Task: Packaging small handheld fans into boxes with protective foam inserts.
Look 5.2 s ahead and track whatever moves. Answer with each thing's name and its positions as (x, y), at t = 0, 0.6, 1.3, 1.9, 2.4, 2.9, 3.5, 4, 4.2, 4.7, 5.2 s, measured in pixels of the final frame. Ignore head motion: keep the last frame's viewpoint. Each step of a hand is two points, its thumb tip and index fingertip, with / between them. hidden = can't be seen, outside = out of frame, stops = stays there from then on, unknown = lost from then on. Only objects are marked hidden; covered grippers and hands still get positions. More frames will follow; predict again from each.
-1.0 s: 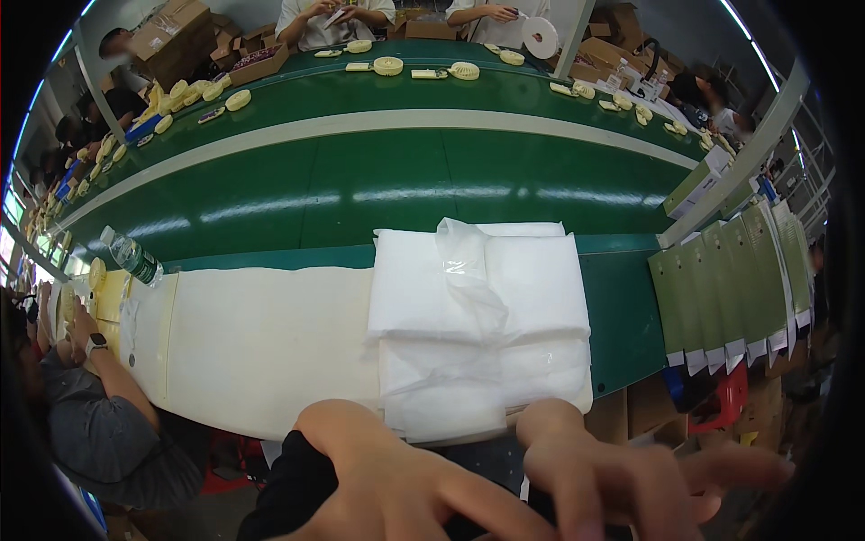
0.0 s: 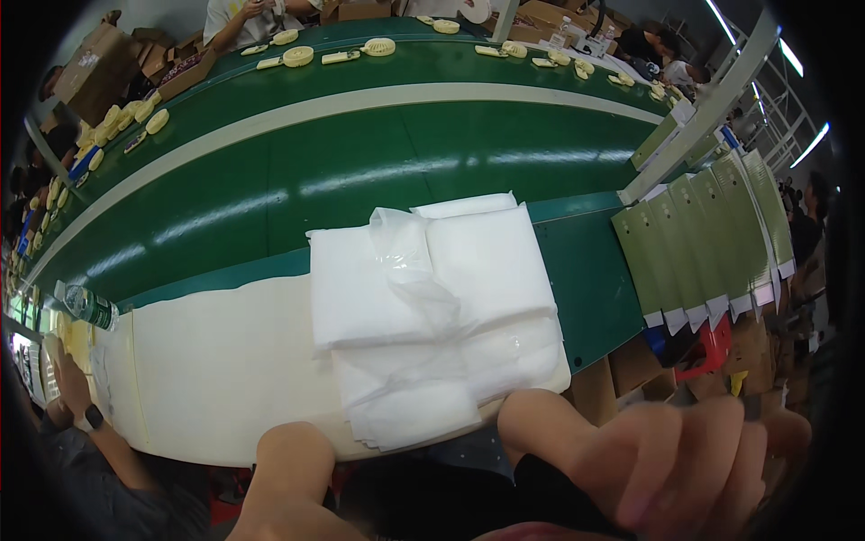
cream handheld fan: hidden (205, 389) (205, 389) (205, 389) (205, 389) (205, 389) (289, 364) (546, 442) (514, 469) (434, 435) (499, 354)
white foam sleeve bag: hidden hidden hidden hidden hidden hidden hidden (404, 379) (404, 380) (392, 412) (511, 339)

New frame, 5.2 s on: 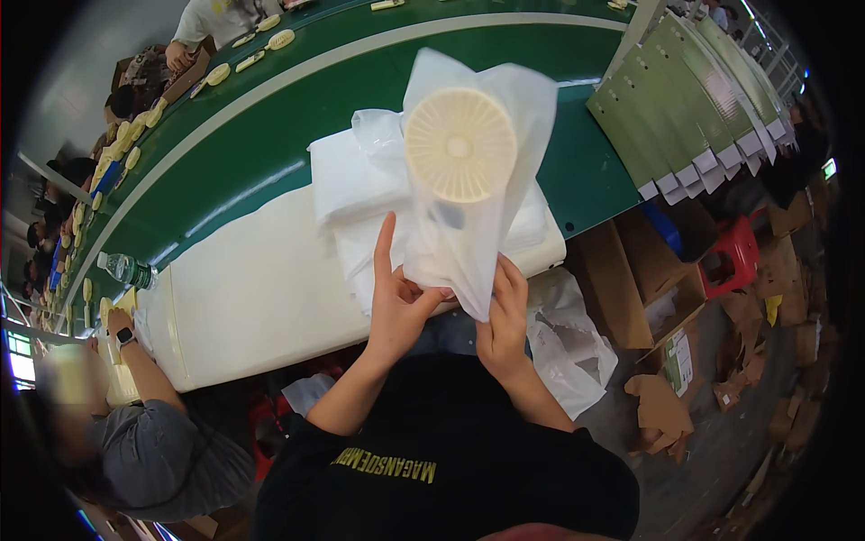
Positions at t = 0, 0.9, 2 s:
cream handheld fan: (457, 189) (701, 153) outside
white foam sleeve bag: (470, 183) (702, 152) outside
left hand: (452, 297)/(430, 242) (536, 288)/(551, 268) (480, 134)/(442, 54)
right hand: (486, 293)/(490, 260) (700, 132)/(708, 123) unknown

